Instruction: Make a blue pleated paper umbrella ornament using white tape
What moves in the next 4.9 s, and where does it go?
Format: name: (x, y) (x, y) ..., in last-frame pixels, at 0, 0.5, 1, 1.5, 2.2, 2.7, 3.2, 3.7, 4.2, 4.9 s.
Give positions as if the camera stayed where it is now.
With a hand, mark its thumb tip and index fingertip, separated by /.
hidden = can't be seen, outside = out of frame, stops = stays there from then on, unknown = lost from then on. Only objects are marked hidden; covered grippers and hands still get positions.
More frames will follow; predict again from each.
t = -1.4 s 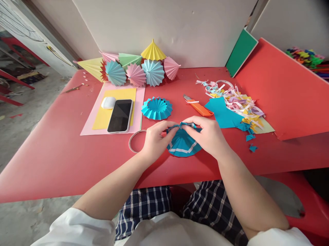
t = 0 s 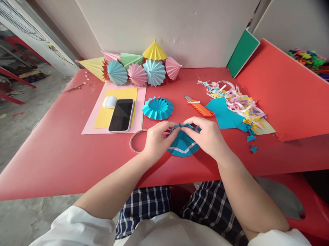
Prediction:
blue pleated paper disc with white tape: (184, 141) (185, 141) (186, 140) (186, 142) (186, 139) (194, 140) (192, 133) (195, 132) (196, 133) (191, 132)
left hand: (179, 129)/(178, 127) (180, 129)/(180, 127) (179, 130)/(180, 128) (180, 131)/(182, 129) (173, 125)/(171, 115) (180, 133)/(183, 130) (175, 128)/(178, 124) (178, 130)/(179, 124) (176, 129)/(177, 117) (176, 127)/(178, 126)
right hand: (183, 128)/(182, 127) (186, 126)/(184, 127) (187, 127)/(184, 127) (185, 128)/(181, 128) (189, 123)/(188, 116) (194, 125)/(191, 112) (199, 123)/(195, 109) (200, 119)/(197, 107) (200, 118)/(198, 107) (199, 120)/(197, 110)

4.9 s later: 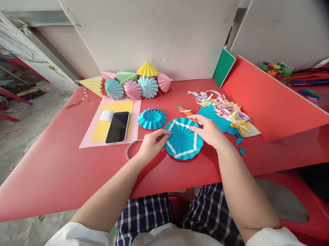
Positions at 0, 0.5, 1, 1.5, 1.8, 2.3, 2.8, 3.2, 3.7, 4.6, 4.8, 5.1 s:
blue pleated paper disc with white tape: (183, 139) (176, 147) (176, 148) (176, 148) (174, 149) (174, 150) (173, 149) (175, 149) (177, 147) (181, 144) stops
left hand: (169, 136)/(171, 134) (167, 134)/(166, 125) (167, 135)/(166, 124) (168, 138)/(167, 123) (167, 136)/(168, 124) (168, 135)/(167, 124) (168, 135)/(168, 124) (169, 138)/(171, 126) stops

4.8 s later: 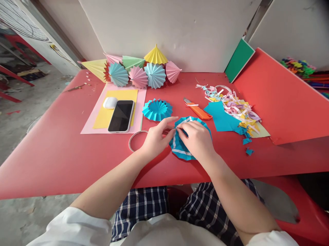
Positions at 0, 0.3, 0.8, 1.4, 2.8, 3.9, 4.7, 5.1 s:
blue pleated paper disc with white tape: (187, 139) (186, 140) (186, 141) (185, 142) (184, 137) (181, 145) (182, 129) (181, 130)
blue pleated paper cone with cutouts: (157, 110) (157, 110) (157, 110) (157, 110) (157, 110) (154, 99) (184, 149) (179, 144)
white tape backing strip: hidden hidden hidden hidden (215, 110) (210, 140) hidden hidden
left hand: (174, 130)/(177, 118) (174, 130)/(178, 119) (174, 131)/(178, 119) (174, 131)/(178, 119) (169, 124)/(170, 121) (150, 96)/(148, 85) (177, 140)/(177, 131) (168, 135)/(165, 130)
right hand: (179, 128)/(178, 129) (179, 128)/(178, 129) (179, 129)/(179, 131) (183, 127)/(182, 131) (226, 111)/(226, 112) (224, 109)/(218, 109) (188, 134)/(185, 133) (192, 139)/(194, 118)

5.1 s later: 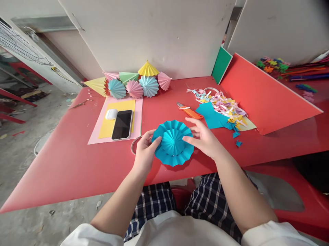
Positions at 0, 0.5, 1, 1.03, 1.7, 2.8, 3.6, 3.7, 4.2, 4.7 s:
blue pleated paper disc with white tape: (175, 130) (175, 131) (174, 132) (174, 131) (172, 138) (174, 132) stops
blue pleated paper cone with cutouts: (173, 142) (176, 144) (179, 152) (178, 152) (189, 144) (179, 148) stops
left hand: (163, 136)/(161, 132) (164, 138)/(162, 134) (171, 145)/(171, 139) (170, 145)/(170, 138) (164, 132)/(165, 124) (169, 135)/(173, 130) (171, 135)/(174, 131) (171, 135)/(174, 131) (170, 135)/(175, 132) (170, 135)/(173, 137)
right hand: (183, 136)/(185, 119) (183, 142)/(185, 120) (180, 137)/(178, 136) (181, 136)/(179, 136) (194, 125)/(196, 125) (178, 134)/(180, 134) stops

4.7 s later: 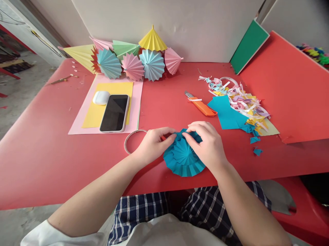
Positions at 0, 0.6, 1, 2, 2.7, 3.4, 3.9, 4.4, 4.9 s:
blue pleated paper cone with cutouts: (185, 154) (184, 153) (184, 154) (181, 157) (183, 152) (185, 149) stops
left hand: (176, 135)/(179, 136) (176, 136)/(179, 138) (176, 136)/(179, 137) (179, 139)/(182, 136) (176, 138)/(179, 137) (176, 139)/(182, 138) (173, 136)/(174, 132) (175, 137)/(175, 132) (179, 139)/(181, 126)
right hand: (187, 133)/(188, 134) (188, 132)/(188, 132) (188, 132)/(188, 132) (183, 137)/(181, 131) (190, 136)/(189, 129) (191, 137)/(192, 129) (195, 134)/(198, 127) (195, 132)/(196, 133) (192, 134)/(193, 134)

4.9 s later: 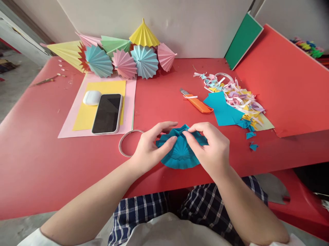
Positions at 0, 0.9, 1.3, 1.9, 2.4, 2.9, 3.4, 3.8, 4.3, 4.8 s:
blue pleated paper cone with cutouts: (181, 148) (180, 151) (178, 149) (178, 152) (178, 154) (178, 155) (179, 155) (181, 154) (180, 152) (179, 155)
left hand: (175, 138)/(176, 125) (176, 137)/(178, 126) (175, 136)/(176, 123) (174, 136)/(179, 131) (174, 137)/(179, 132) (174, 137)/(178, 133) (173, 137)/(176, 133) (176, 138)/(177, 135) stops

